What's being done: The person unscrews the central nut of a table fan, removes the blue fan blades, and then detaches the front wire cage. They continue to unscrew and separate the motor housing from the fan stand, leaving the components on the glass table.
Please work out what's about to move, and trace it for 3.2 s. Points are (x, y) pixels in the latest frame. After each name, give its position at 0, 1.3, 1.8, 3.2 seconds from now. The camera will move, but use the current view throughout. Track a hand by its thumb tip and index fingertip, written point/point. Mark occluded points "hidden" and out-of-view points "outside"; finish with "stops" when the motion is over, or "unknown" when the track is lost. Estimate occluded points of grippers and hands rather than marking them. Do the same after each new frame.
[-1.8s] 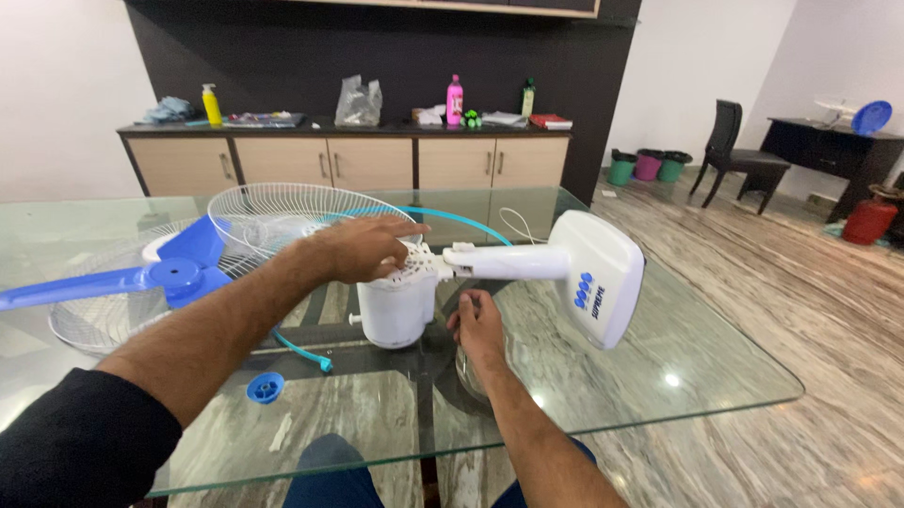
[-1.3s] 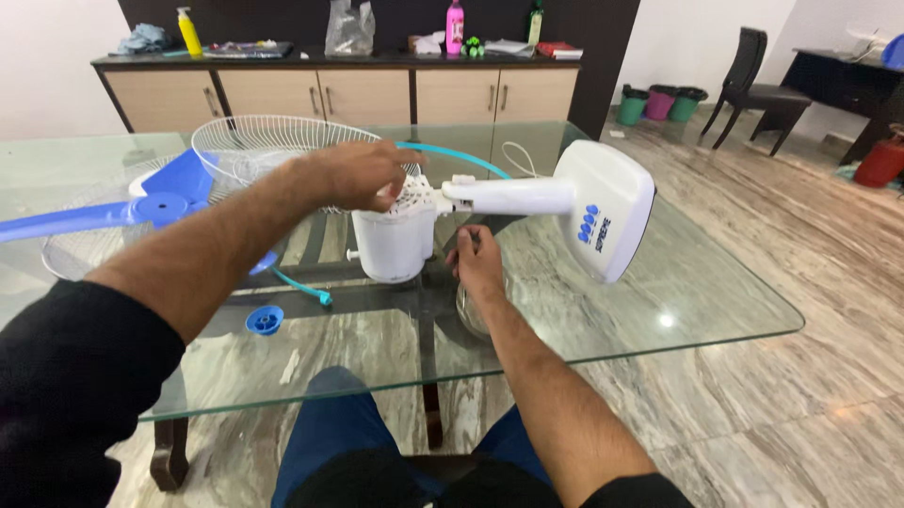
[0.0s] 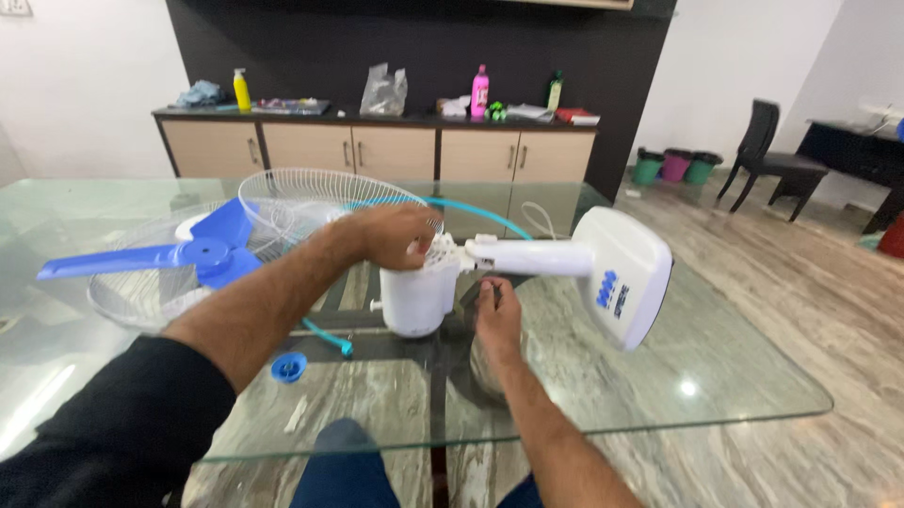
green and black screwdriver: (496, 294) hidden (424, 230) (459, 259)
left hand: (418, 258)/(417, 253) outside (382, 225)/(385, 216) (412, 262)/(413, 257)
right hand: (484, 281)/(478, 282) (44, 453)/(39, 423) (406, 237)/(411, 232) (441, 253)/(443, 251)

